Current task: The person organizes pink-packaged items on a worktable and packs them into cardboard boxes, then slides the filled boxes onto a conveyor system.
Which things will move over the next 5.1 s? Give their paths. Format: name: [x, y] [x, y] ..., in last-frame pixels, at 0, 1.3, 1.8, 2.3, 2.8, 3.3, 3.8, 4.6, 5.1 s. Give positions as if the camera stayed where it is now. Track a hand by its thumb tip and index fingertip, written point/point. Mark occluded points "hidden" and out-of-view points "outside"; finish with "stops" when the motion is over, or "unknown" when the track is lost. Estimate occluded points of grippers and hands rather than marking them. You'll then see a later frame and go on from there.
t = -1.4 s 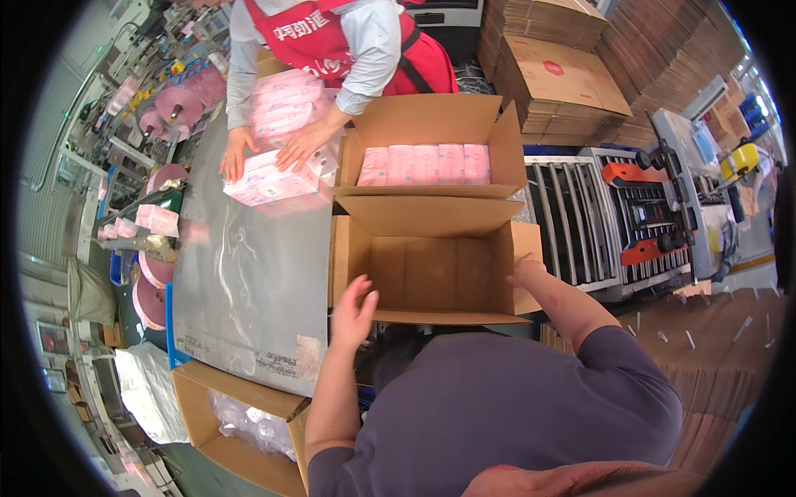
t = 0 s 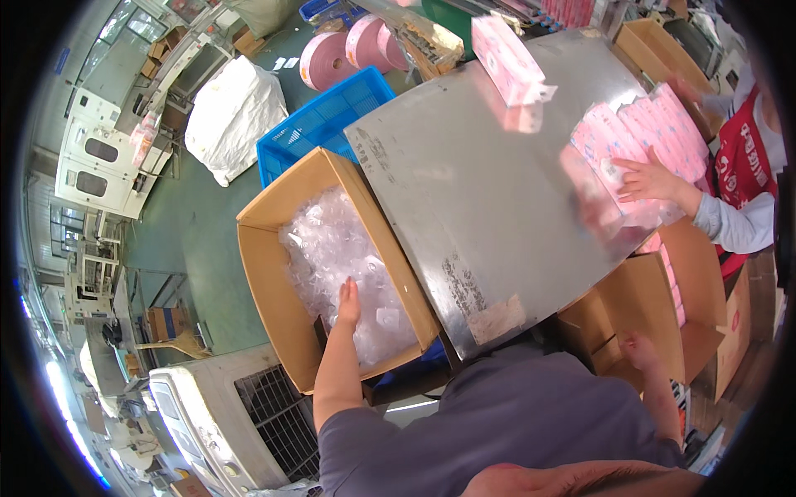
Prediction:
cardboard box: [616, 321] [629, 337] stops
pink tissue pack: [507, 60] [600, 199] [603, 195] [605, 219] [603, 209] [605, 219] [599, 222] [609, 230] [603, 229]
pink tissue pack: hidden [503, 40] [565, 137] [580, 186] [583, 184] [586, 194] stops
pink tissue pack: hidden outside outside outside [538, 94] [550, 183] stops
pink tissue pack: hidden outside outside outside outside outside [521, 70] [508, 183] [505, 176]
pink tissue pack: hidden hidden hidden outside outside outside outside [500, 5] [498, 120]
left hand: [351, 289]/[342, 285] [604, 153]/[597, 127] [584, 211]/[584, 179] [590, 158]/[580, 118] [552, 169]/[551, 149] [568, 131]/[555, 99] [525, 130]/[523, 116] [547, 59]/[528, 41] [459, 188]/[467, 168]
right hand: [622, 347]/[625, 333] [596, 228]/[619, 199] [597, 216]/[624, 197] [582, 225]/[594, 199] [583, 218]/[594, 192] [585, 228]/[596, 203] [586, 227]/[597, 200] [585, 235]/[597, 209] [590, 233]/[603, 205]

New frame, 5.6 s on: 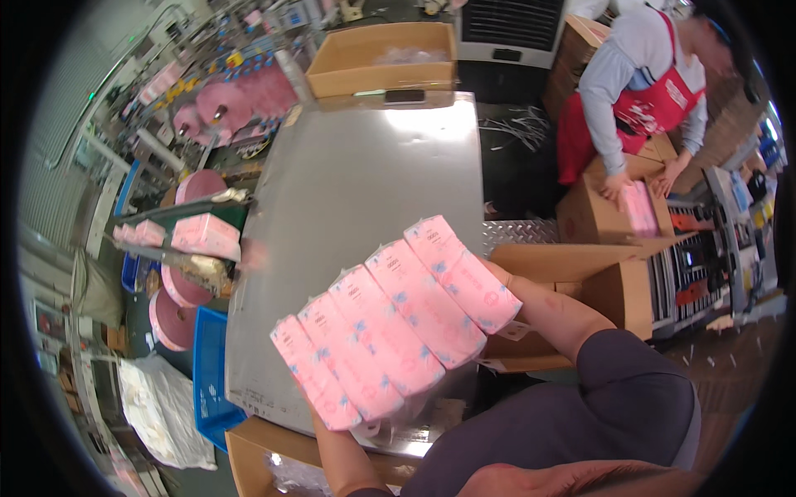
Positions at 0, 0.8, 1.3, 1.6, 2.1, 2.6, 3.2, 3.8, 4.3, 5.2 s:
pink tissue pack: [463, 273] [597, 312] [587, 312] [586, 309] hidden hidden hidden hidden hidden hidden
pink tissue pack: [425, 304] [571, 315] [564, 315] [561, 312] hidden hidden hidden hidden hidden hidden
pink tissue pack: [386, 329] [543, 318] [537, 318] [536, 314] hidden hidden hidden hidden hidden hidden
pink tissue pack: [350, 357] [521, 319] [514, 316] [531, 310] hidden hidden hidden hidden hidden hidden
pink tissue pack: [313, 373] [505, 315] [489, 313] [506, 312] hidden hidden hidden hidden hidden hidden
pink tissue pack: [206, 236] [206, 236] [206, 236] [206, 236] [321, 260] [416, 275] [397, 247] [413, 234] [449, 280] [443, 276]
pink tissue pack: [149, 234] [149, 234] [149, 234] [149, 234] [149, 234] [269, 256] [320, 281] [355, 266] [410, 333] [394, 336]
pink tissue pack: hidden hidden hidden hidden [169, 266] [169, 266] [297, 254] [359, 277] [392, 329] [393, 320]
pink tissue pack: hidden hidden hidden hidden [133, 263] [133, 263] [133, 263] [287, 267] [347, 363] [353, 345]
left hand: [291, 349]/[313, 332] [506, 328]/[491, 300] [506, 363]/[514, 334] [503, 312]/[485, 288] [370, 241]/[347, 234] [321, 221]/[303, 215] [365, 270]/[349, 251] [317, 270]/[305, 260] [399, 346]/[360, 322] [396, 336]/[356, 314]
right hand: [456, 253]/[437, 262] [594, 305]/[594, 299] [566, 357]/[551, 338] [565, 344]/[554, 323] [508, 319]/[497, 294] [444, 289]/[436, 247] [408, 271]/[407, 236] [403, 262]/[400, 228] [439, 313]/[429, 278] [435, 311]/[426, 270]

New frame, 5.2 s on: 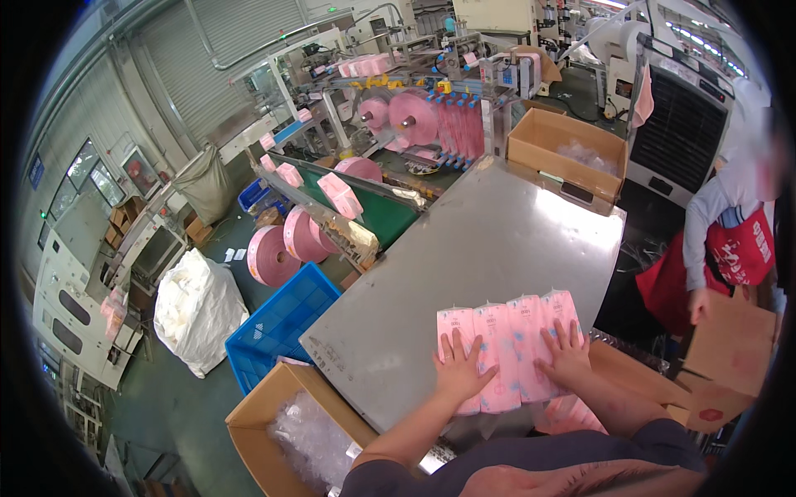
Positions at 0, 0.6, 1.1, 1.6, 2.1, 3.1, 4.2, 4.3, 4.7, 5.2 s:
cardboard box: [609, 391] [609, 391] [609, 391] [609, 391] [609, 391] [609, 391] [660, 425] [664, 427] [666, 437] hidden
pink tissue pack: [563, 335] [565, 337] [566, 338] [580, 349] [698, 436] [667, 441] hidden hidden hidden hidden
pink tissue pack: [531, 348] [531, 349] [531, 349] [537, 363] [667, 434] [647, 437] hidden hidden hidden hidden
pink tissue pack: [496, 358] [497, 363] [491, 365] [490, 375] [618, 431] [615, 433] hidden hidden hidden hidden
pink tissue pack: [459, 358] [459, 365] [452, 369] [449, 379] [582, 414] [593, 421] hidden hidden hidden hidden
pink tissue pack: [340, 195] [392, 219] [425, 343] [431, 367] [601, 391] [605, 407] hidden hidden hidden hidden
left hand: [495, 368]/[476, 337] [450, 228]/[430, 213] [424, 394]/[426, 377] [401, 352]/[419, 346] [566, 361]/[569, 370] [577, 451]/[598, 430] [605, 419]/[607, 381] [605, 420]/[598, 384] [601, 416]/[592, 400] [685, 412]/[681, 397]

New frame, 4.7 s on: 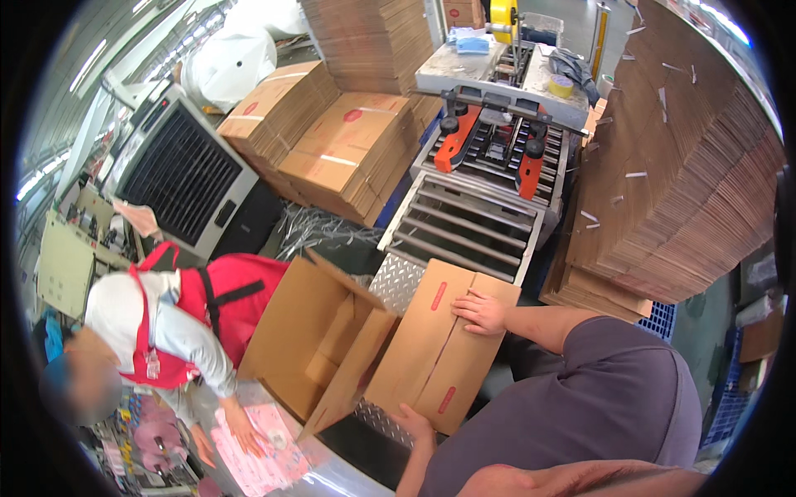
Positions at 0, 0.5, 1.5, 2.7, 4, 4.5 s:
cardboard box: [442, 345] [475, 182] [547, 161] hidden hidden hidden
cardboard box: hidden hidden hidden [436, 421] [456, 358] [421, 378]
left hand: [403, 403]/[386, 405] [438, 257]/[417, 262] [438, 372]/[439, 374] [414, 472]/[397, 486] [452, 383]/[414, 372] [378, 442]/[364, 445]
right hand: [466, 326]/[455, 308] [475, 204]/[468, 193] [688, 126]/[699, 102] [479, 301]/[448, 279] [448, 312]/[418, 307] [478, 291]/[473, 304]

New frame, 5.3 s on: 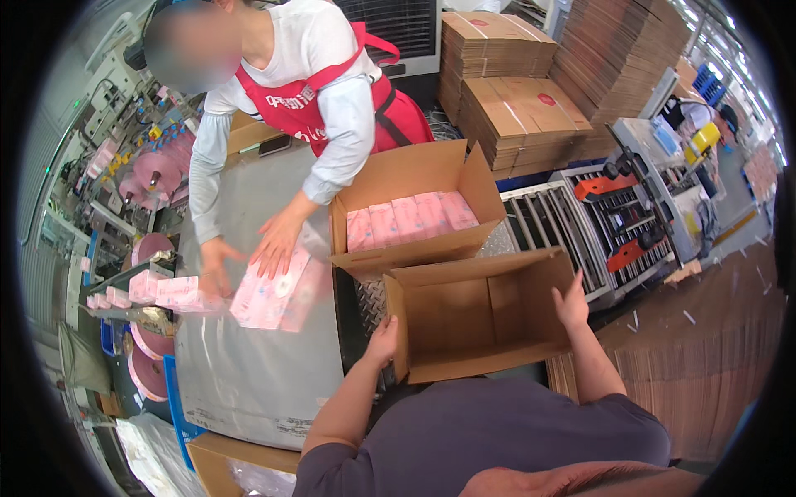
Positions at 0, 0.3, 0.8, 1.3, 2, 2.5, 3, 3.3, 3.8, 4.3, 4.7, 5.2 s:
cardboard box: [479, 317] [480, 321] [435, 308] [439, 281] [440, 278] [443, 286] [433, 306] [431, 296] stops
clear plastic adhesive hook: hidden hidden hidden hidden [294, 474] [270, 442] [487, 303] hidden hidden hidden hidden hidden
left hand: [395, 317]/[397, 313] [389, 324]/[374, 315] [367, 353]/[378, 354] [280, 474]/[272, 479] [292, 478]/[292, 480] [273, 448]/[270, 449] [457, 316]/[448, 307] [525, 308]/[523, 280] [514, 311]/[511, 295] [481, 330]/[486, 308] [461, 366]/[467, 347] [273, 340]/[258, 329]
right hand: [557, 289]/[576, 275] [574, 278]/[576, 287] [523, 285]/[541, 248] [525, 289]/[525, 269] [535, 280]/[529, 273] [523, 295]/[521, 286] [509, 307]/[516, 279] [467, 282]/[464, 266] [414, 314]/[397, 299] [394, 335]/[378, 321] [407, 361]/[384, 347] [397, 362]/[381, 353]

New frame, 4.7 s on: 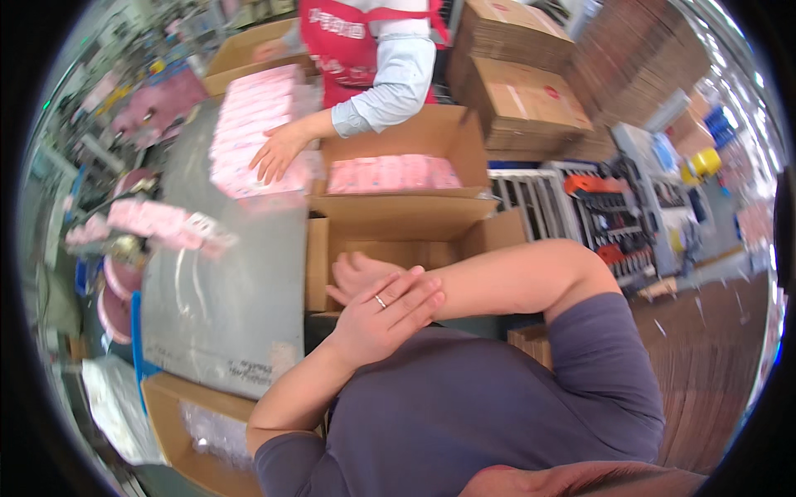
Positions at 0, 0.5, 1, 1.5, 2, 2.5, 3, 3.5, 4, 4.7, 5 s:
pink tissue pack: [174, 226] [174, 226] [208, 201] [197, 192] [191, 188] [199, 185] [196, 217] [192, 212] [253, 218] [498, 199] [475, 248]
pink tissue pack: [128, 215] [128, 215] [128, 215] [159, 203] [164, 202] [167, 200] [188, 238] [184, 233] [229, 241] [434, 213] [436, 247]
pink tissue pack: hidden [77, 220] [77, 220] [77, 220] [131, 211] [171, 214] [205, 261] [223, 266] [232, 272] [414, 265] [406, 265]
pink tissue pack: hidden [67, 229] [67, 229] [67, 229] [67, 229] [145, 218] [175, 274] [201, 285] [203, 288] [339, 265] [374, 261]
pink tissue pack: hidden hidden hidden [60, 214] [60, 214] [60, 214] [60, 214] [128, 221] [152, 277] [215, 186] [340, 224]
left hand: [424, 316]/[433, 295] [237, 272]/[225, 258] [241, 206]/[229, 190] [222, 196]/[208, 180] [217, 219]/[204, 199] [205, 236]/[198, 232] [219, 288]/[196, 263] [167, 215]/[164, 218] [163, 312]/[171, 301] [268, 230]/[287, 234] [333, 238]/[337, 238]
right hand: [368, 309]/[347, 292] [358, 311]/[344, 300] [267, 243]/[259, 207] [250, 216]/[246, 190] [239, 214]/[236, 192] [239, 210]/[235, 187] [262, 258]/[257, 232] [261, 251]/[251, 227] [286, 209]/[281, 224] [480, 164]/[454, 172] [471, 247]/[470, 250]

